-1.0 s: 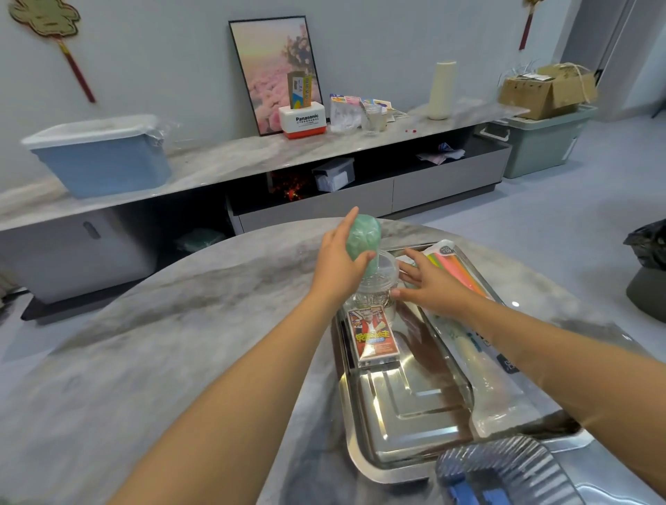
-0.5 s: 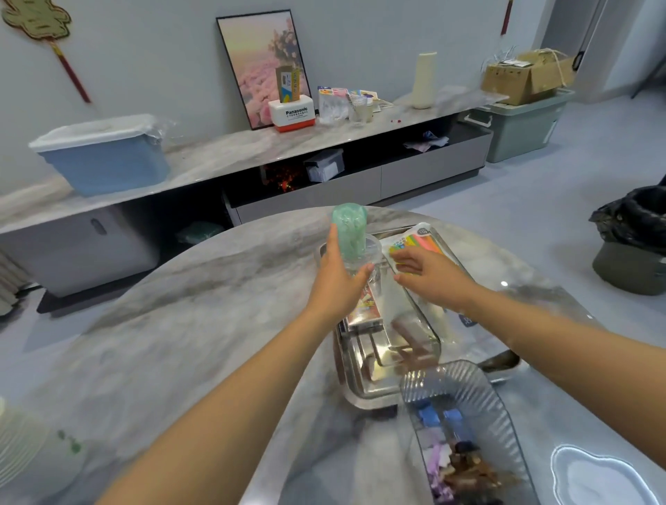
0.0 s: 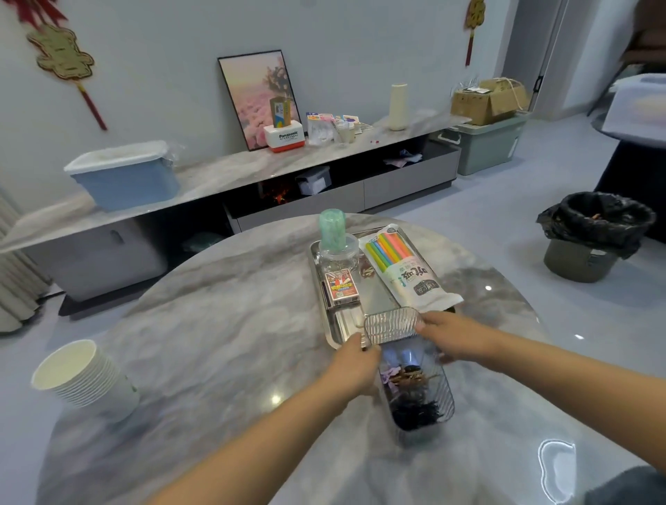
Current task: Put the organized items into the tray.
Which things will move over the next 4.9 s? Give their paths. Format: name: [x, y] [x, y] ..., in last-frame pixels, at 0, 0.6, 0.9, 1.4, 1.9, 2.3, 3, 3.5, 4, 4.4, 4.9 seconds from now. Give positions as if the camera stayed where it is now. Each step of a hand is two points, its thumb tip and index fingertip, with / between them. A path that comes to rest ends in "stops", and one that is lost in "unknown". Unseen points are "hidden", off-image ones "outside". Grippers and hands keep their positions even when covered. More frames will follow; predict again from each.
clear ribbed plastic container of clips: [408, 375] [392, 313] [383, 290] [381, 275] [378, 275] [375, 274] [376, 269] stops
stack of white paper cups: [88, 381] [88, 381] [88, 381] [88, 381] [88, 381] [88, 381] [88, 381] [86, 376] [149, 343] [326, 287] [354, 302]
left hand: [376, 344]/[378, 336] [357, 288]/[366, 298] [351, 264]/[363, 272] [356, 253]/[350, 239] [352, 261]/[346, 246] [356, 265]/[345, 249] [159, 370]/[161, 342] [90, 392]/[23, 373] [151, 369]/[119, 339] [326, 314]/[305, 278] [350, 314]/[331, 292]
right hand: [415, 324]/[410, 327] [419, 280]/[402, 260] [401, 260]/[396, 244] [400, 248]/[395, 235] [400, 260]/[392, 234] [394, 268]/[395, 244] [200, 359]/[197, 334] [115, 387]/[118, 358] [154, 353]/[163, 329] [333, 295]/[342, 280] [384, 308]/[390, 294]

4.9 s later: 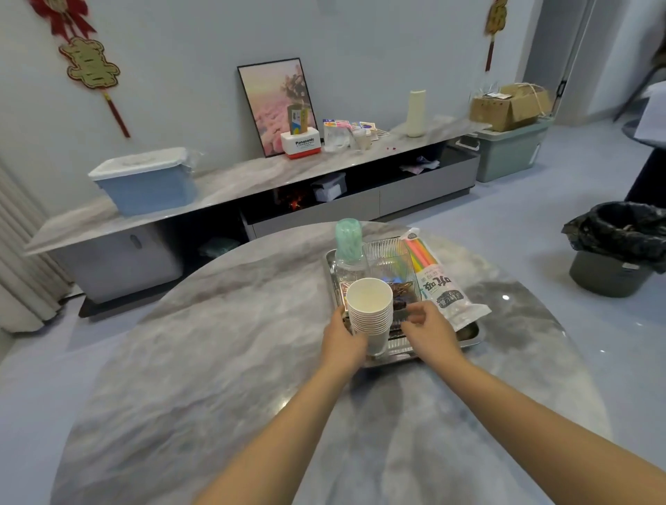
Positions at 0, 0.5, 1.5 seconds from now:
clear ribbed plastic container of clips: [393, 273] [393, 273] [371, 247]
stack of white paper cups: [370, 314] [368, 316] [354, 280]
stainless steel tray: [400, 302] [398, 304] [373, 271]
green plastic roll: [349, 239] [349, 239] [327, 221]
left hand: [367, 328]/[347, 304] [352, 349]/[343, 347] [339, 309]/[334, 311]
right hand: [402, 322]/[408, 308] [451, 335]/[465, 330] [421, 299]/[440, 283]

